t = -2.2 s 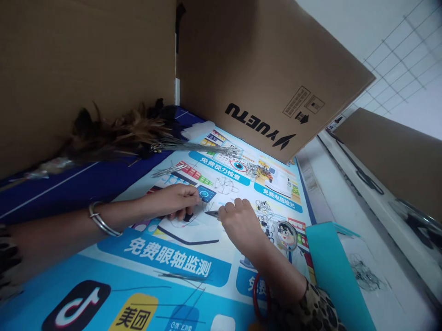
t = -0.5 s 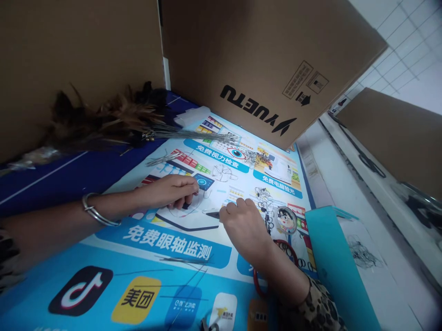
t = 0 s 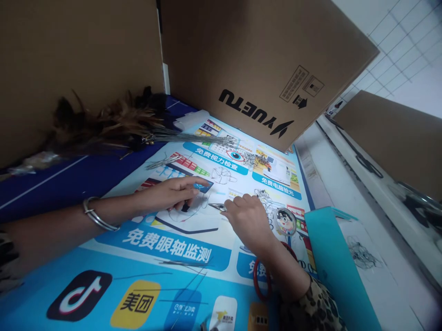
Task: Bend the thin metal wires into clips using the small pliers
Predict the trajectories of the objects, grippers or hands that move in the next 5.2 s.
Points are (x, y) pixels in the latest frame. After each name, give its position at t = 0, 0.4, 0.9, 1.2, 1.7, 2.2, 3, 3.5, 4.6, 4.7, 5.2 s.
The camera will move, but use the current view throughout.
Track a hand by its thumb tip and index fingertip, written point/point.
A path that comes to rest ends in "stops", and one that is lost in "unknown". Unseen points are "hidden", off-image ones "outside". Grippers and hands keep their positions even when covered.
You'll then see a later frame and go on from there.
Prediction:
small needle-nose pliers: (222, 208) (223, 209) (219, 202) (216, 201) (222, 202) (217, 208) (222, 204) (228, 203) (225, 206) stops
left hand: (201, 192)/(207, 187) (202, 193)/(194, 200) (204, 196)/(194, 201) (203, 194)/(194, 201) (203, 194)/(198, 198) (202, 194)/(197, 197) (205, 197)/(204, 200) (202, 196)/(199, 203) (205, 196)/(197, 207) (205, 194)/(199, 204) (205, 194)/(205, 198)
right hand: (224, 213)/(228, 211) (223, 213)/(230, 211) (228, 203)/(222, 194) (224, 204)/(217, 196) (230, 201)/(227, 198) (225, 210)/(225, 211) (221, 208)/(225, 205) (224, 207)/(225, 203) (220, 210)/(223, 208) (219, 210)/(222, 208) (218, 207)/(221, 205)

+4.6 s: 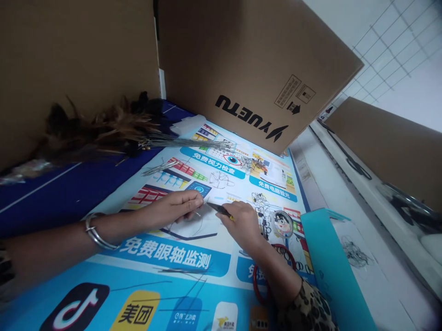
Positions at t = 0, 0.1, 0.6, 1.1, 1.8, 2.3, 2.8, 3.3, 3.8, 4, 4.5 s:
left hand: (204, 201)/(196, 212) (204, 199)/(197, 209) (204, 199)/(204, 203) (203, 198)/(203, 203) (202, 201)/(203, 206) (203, 200)/(204, 205) (202, 196)/(203, 202) (202, 196)/(202, 202) (201, 196)/(202, 202) (202, 196)/(202, 202) (203, 204)/(203, 207)
right hand: (218, 214)/(222, 212) (217, 214)/(221, 212) (217, 212)/(220, 209) (216, 213)/(219, 210) (217, 213)/(220, 209) (216, 213)/(219, 212) (215, 215)/(219, 214) (216, 214)/(219, 214) (213, 218)/(216, 216) (212, 219)/(215, 216) (211, 221)/(216, 224)

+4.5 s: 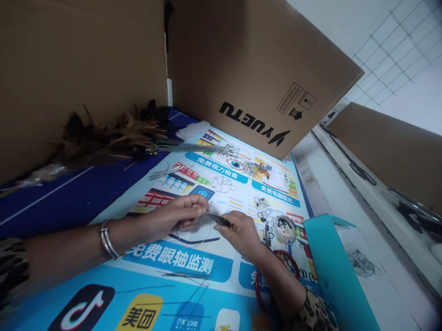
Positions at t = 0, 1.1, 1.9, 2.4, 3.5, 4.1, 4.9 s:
left hand: (206, 208)/(206, 211) (208, 211)/(200, 220) (206, 216)/(206, 216) (208, 214)/(208, 213) (208, 217)/(203, 216) (208, 215)/(198, 213) (207, 220)/(202, 215)
right hand: (214, 225)/(218, 228) (215, 225)/(220, 226) (217, 224)/(227, 232) (219, 223)/(227, 231) (214, 226)/(222, 233) (219, 221)/(224, 228) (211, 217)/(218, 224)

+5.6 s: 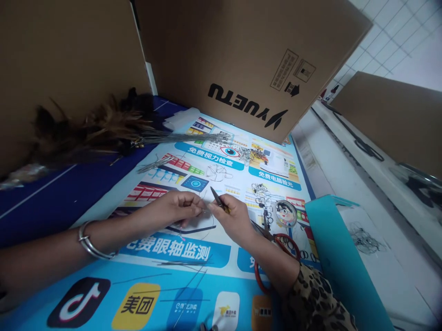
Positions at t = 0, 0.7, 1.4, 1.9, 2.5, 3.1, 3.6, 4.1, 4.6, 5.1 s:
small needle-nose pliers: (220, 202) (218, 206) (220, 206) (219, 208) (222, 213) (217, 212) stops
thin bent metal wire: (203, 211) (202, 215) (204, 216) (202, 217) (198, 213) (196, 216) (196, 216) stops
left hand: (204, 210)/(201, 213) (206, 213)/(198, 220) (205, 216)/(199, 223) (204, 217)/(197, 226) (199, 206)/(200, 213) (200, 211)/(201, 217) (201, 209)/(198, 217) (200, 209)/(201, 215) (199, 210)/(199, 216) (198, 212)/(193, 220)
right hand: (210, 205)/(214, 210) (209, 208)/(214, 212) (211, 207)/(214, 210) (207, 210)/(211, 211) (222, 216)/(227, 216) (226, 214)/(227, 213) (223, 214)/(226, 213) (225, 214)/(226, 212) (223, 215)/(225, 212) (219, 216)/(223, 212)

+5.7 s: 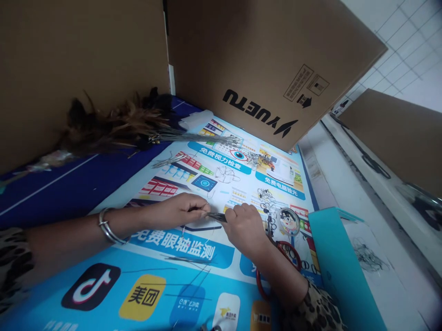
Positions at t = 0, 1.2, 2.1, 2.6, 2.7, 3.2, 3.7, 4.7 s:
small needle-nose pliers: (221, 217) (221, 218) (218, 221) (220, 222) (222, 222) (230, 212) stops
thin bent metal wire: (202, 219) (202, 219) (201, 208) (200, 211) (200, 211) (210, 211) (207, 215) (206, 212)
left hand: (207, 214)/(199, 222) (208, 214)/(198, 221) (205, 195)/(204, 201) (207, 199)/(201, 207) (207, 200)/(201, 208) (208, 209)/(202, 216) (207, 212)/(202, 218) (209, 208)/(204, 207)
right hand: (223, 220)/(229, 217) (221, 223)/(229, 219) (198, 228)/(219, 225) (202, 230)/(220, 226) (204, 230)/(221, 226) (217, 218)/(228, 219) (225, 216)/(232, 217) (227, 219)/(233, 221)

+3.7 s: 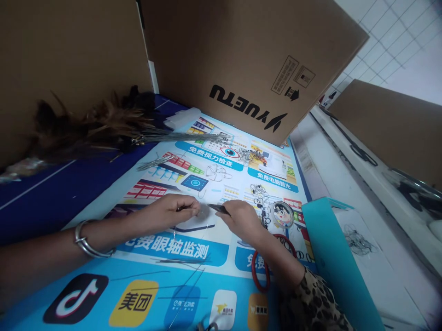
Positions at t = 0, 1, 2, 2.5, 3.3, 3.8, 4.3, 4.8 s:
small needle-nose pliers: (223, 210) (224, 212) (216, 216) (215, 216) (219, 213) (222, 211) (219, 214) (217, 215)
thin bent metal wire: (198, 214) (197, 212) (189, 212) (190, 212) (197, 215) (200, 216) stops
left hand: (198, 211)/(193, 218) (200, 207)/(195, 207) (200, 193)/(193, 203) (200, 194)/(191, 206) (200, 196)/(194, 206) (202, 206)/(199, 212) (206, 211)/(204, 214) (206, 208)/(204, 212)
right hand: (217, 214)/(225, 215) (220, 217)/(227, 218) (196, 230)/(215, 224) (197, 230)/(216, 224) (207, 219)/(209, 222) (213, 214)/(214, 221) (213, 217)/(222, 225) (212, 220)/(220, 226)

